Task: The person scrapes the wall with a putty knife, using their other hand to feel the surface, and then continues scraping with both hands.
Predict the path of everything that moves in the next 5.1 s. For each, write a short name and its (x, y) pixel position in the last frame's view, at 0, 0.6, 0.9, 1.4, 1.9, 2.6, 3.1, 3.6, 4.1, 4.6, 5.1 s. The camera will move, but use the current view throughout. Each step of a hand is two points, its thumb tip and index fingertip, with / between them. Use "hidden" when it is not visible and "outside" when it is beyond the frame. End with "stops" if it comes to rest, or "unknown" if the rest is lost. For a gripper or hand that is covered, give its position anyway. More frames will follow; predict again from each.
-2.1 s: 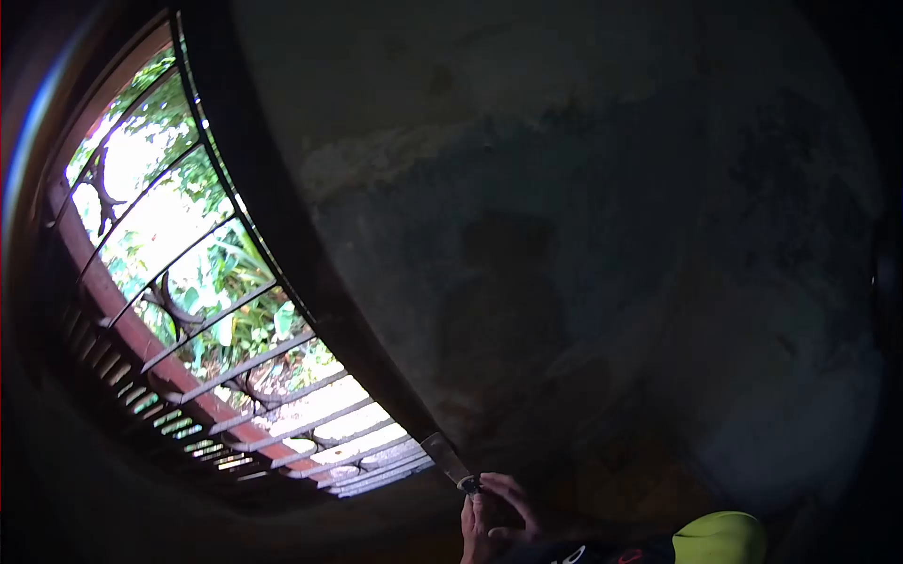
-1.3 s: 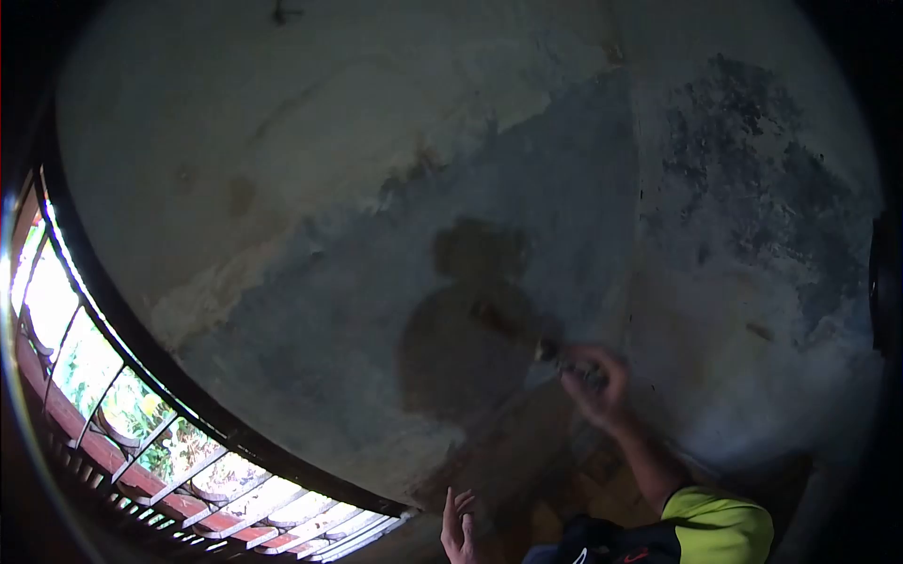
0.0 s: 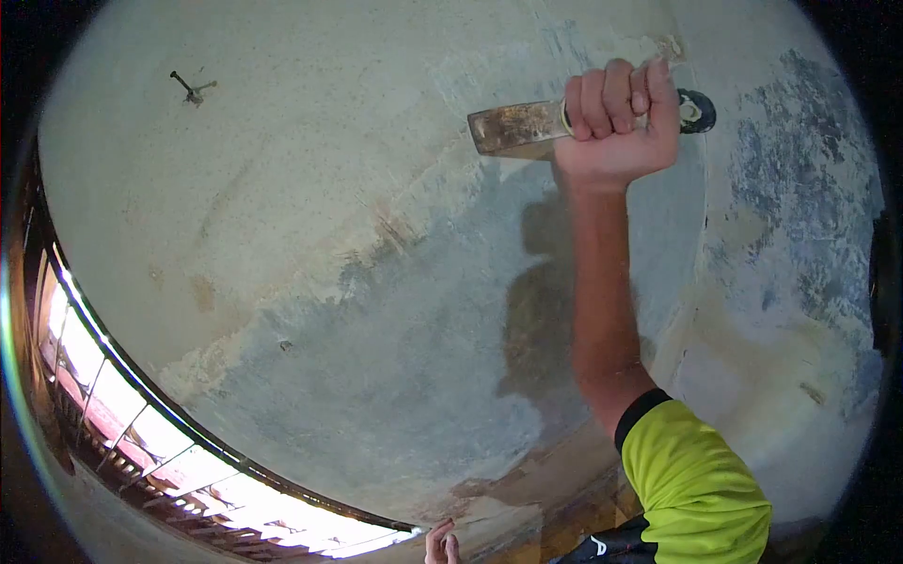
putty knife with black handle: (581, 120) (592, 131) (606, 127) (611, 115) (613, 119) (580, 405) (641, 517) (679, 465) (633, 372) (567, 189) (546, 181)
left hand: (472, 547)/(446, 533) (457, 551)/(442, 536) (450, 552)/(435, 538) (451, 546)/(441, 532) (449, 546)/(446, 532) (489, 550)/(483, 537) outside/(512, 559) outside outside (570, 532)/(568, 522) (520, 537)/(520, 528)
right hand: (665, 62)/(646, 114) (677, 86)/(649, 122) (705, 93)/(675, 132) (695, 74)/(667, 115) (714, 94)/(685, 132) (555, 469)/(570, 433) (634, 525)/(645, 512) (685, 484)/(687, 473) (648, 384)/(634, 370) (572, 213)/(532, 149) (552, 188)/(494, 130)

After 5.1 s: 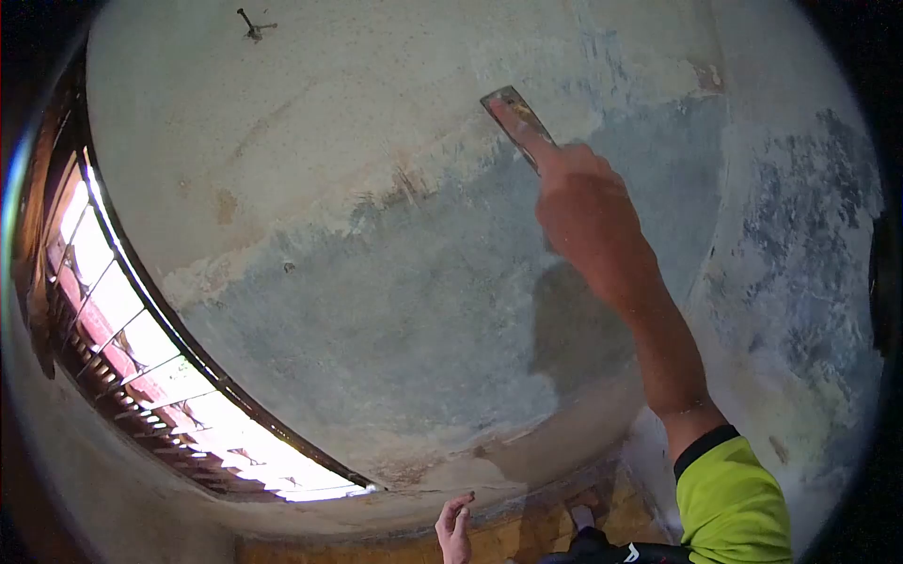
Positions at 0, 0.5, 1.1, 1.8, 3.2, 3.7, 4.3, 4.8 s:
putty knife with black handle: (553, 164) (548, 183) (555, 169) (675, 124) (616, 97) (629, 101) (569, 101) (621, 96)
left hand: (467, 508)/(469, 499) (456, 515)/(463, 504) (455, 521)/(459, 510) (481, 530)/(477, 515) (462, 554)/(458, 541) (468, 547)/(461, 534) (472, 549)/(465, 537) (460, 548)/(456, 535)
right hand: (558, 172)/(515, 110) (554, 192)/(510, 121) (546, 181)/(538, 128) (679, 109)/(675, 84) (665, 69)/(644, 101) (672, 69)/(641, 105) (605, 54)/(588, 93) (659, 54)/(634, 91)

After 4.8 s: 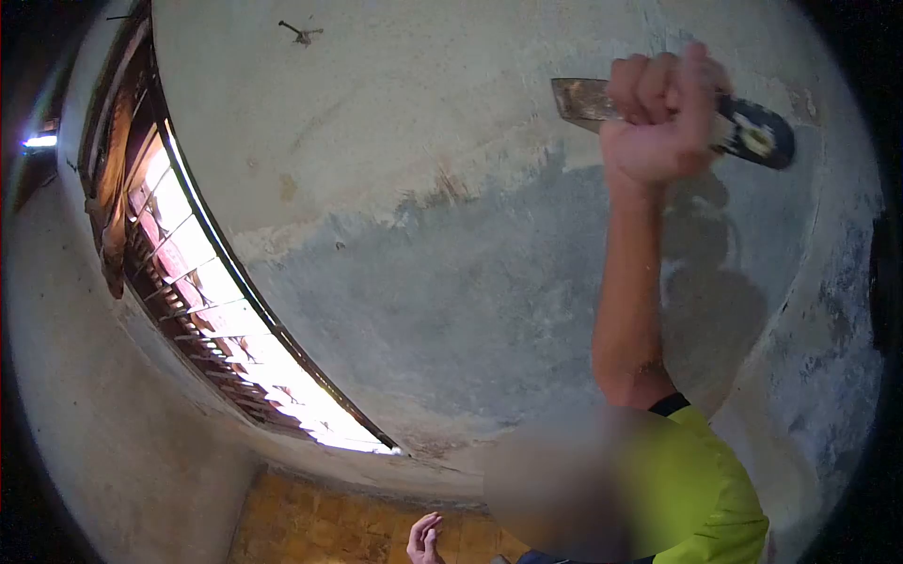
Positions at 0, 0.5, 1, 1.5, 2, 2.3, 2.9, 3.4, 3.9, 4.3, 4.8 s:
putty knife with black handle: (667, 117) (678, 130) (692, 148) (663, 145) (676, 160) (681, 163) (667, 155) (704, 200) (663, 138) (595, 128) (526, 266)
right hand: (716, 64)/(685, 111) (708, 81)/(684, 123) (757, 142)/(715, 149) (725, 117)/(688, 145) (723, 138)/(692, 146) (736, 151)/(698, 143) (712, 107)/(675, 125) (764, 176)/(719, 200) (707, 106)/(682, 150) (575, 112)/(584, 136) (463, 275)/(485, 273)

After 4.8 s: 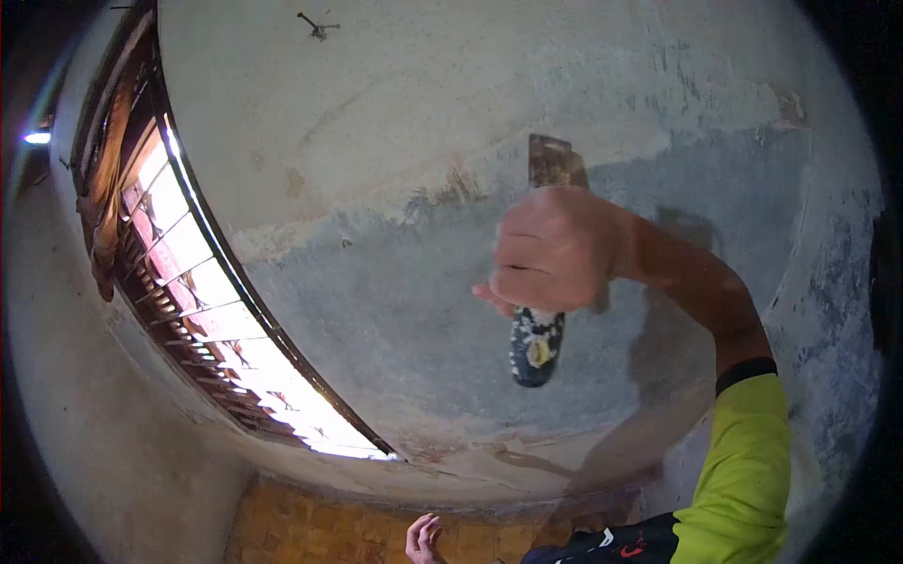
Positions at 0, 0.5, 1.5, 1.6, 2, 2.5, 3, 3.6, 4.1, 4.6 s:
putty knife with black handle: (545, 257) (542, 251) (539, 249) (533, 235) (539, 238) (541, 241) (541, 220) (541, 217) (543, 242) (566, 356)
right hand: (483, 266)/(505, 264) (491, 274)/(515, 271) (488, 280)/(511, 274) (508, 275)/(492, 256) (508, 271)/(501, 261) (494, 273)/(509, 266) (490, 253)/(513, 245) (498, 249)/(503, 249) (506, 253)/(500, 251) (555, 378)/(554, 340)

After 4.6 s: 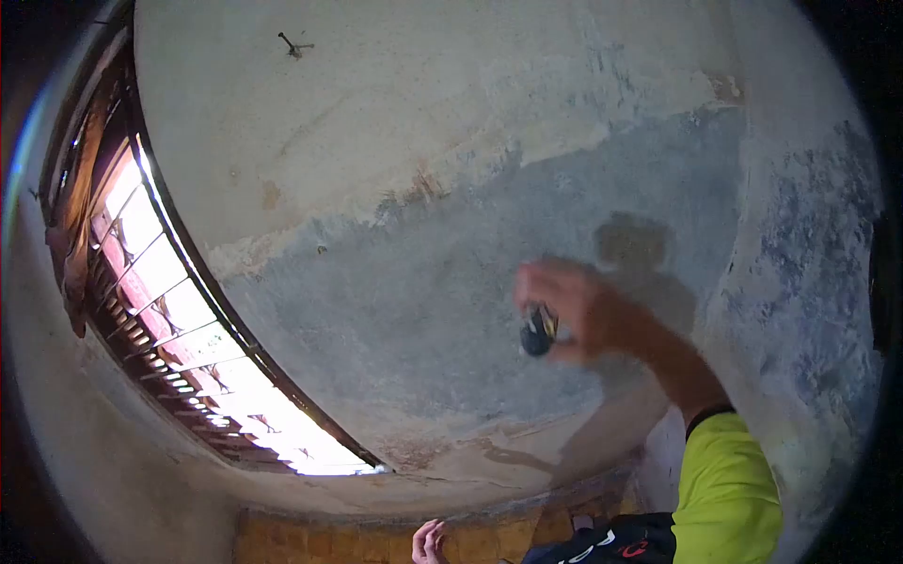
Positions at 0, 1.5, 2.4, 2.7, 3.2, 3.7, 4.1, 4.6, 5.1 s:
putty knife with black handle: (538, 321) (658, 142) (579, 102) (582, 118) (585, 448) (652, 492) (709, 479) (694, 364) (605, 95)
left hand: (430, 537)/(432, 524) (441, 507)/(445, 497) (430, 510)/(429, 500) (427, 514)/(428, 504) (437, 492)/(440, 482) (516, 400)/(513, 361) (513, 160)/(503, 99) (475, 184)/(444, 126) (453, 200)/(437, 145)
right hand: (531, 344)/(525, 308) (765, 128)/(719, 157) (625, 59)/(620, 103) (616, 73)/(610, 114) (583, 461)/(596, 435) (676, 488)/(673, 491) (721, 467)/(715, 465) (704, 365)/(712, 352) (693, 51)/(666, 78)

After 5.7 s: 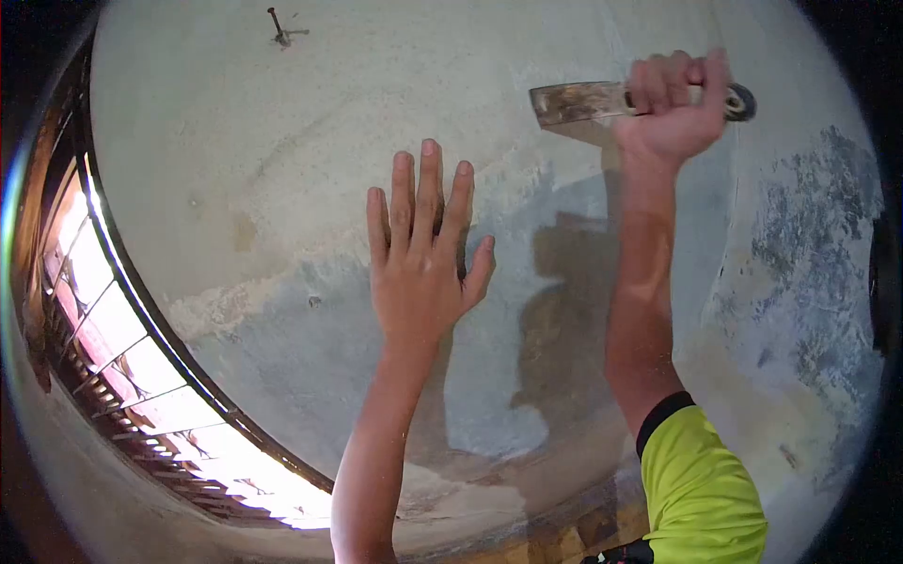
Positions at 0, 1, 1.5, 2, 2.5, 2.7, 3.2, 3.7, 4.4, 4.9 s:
putty knife with black handle: (638, 100) (681, 116) (659, 132) (661, 153) (665, 151) (666, 144) (676, 146) (676, 147) (668, 102) (662, 110)
left hand: (477, 238)/(463, 167) (466, 145)/(461, 81) (467, 150)/(460, 89) (475, 151)/(465, 88) (508, 174)/(472, 96) unknown
right hand: (722, 62)/(701, 93) (771, 125)/(730, 122) (747, 124)/(725, 140) (747, 151)/(711, 178) (743, 148)/(705, 168) (741, 131)/(710, 146) (752, 132)/(721, 159) (732, 122)/(701, 148) (727, 74)/(705, 102) (685, 61)/(678, 93)

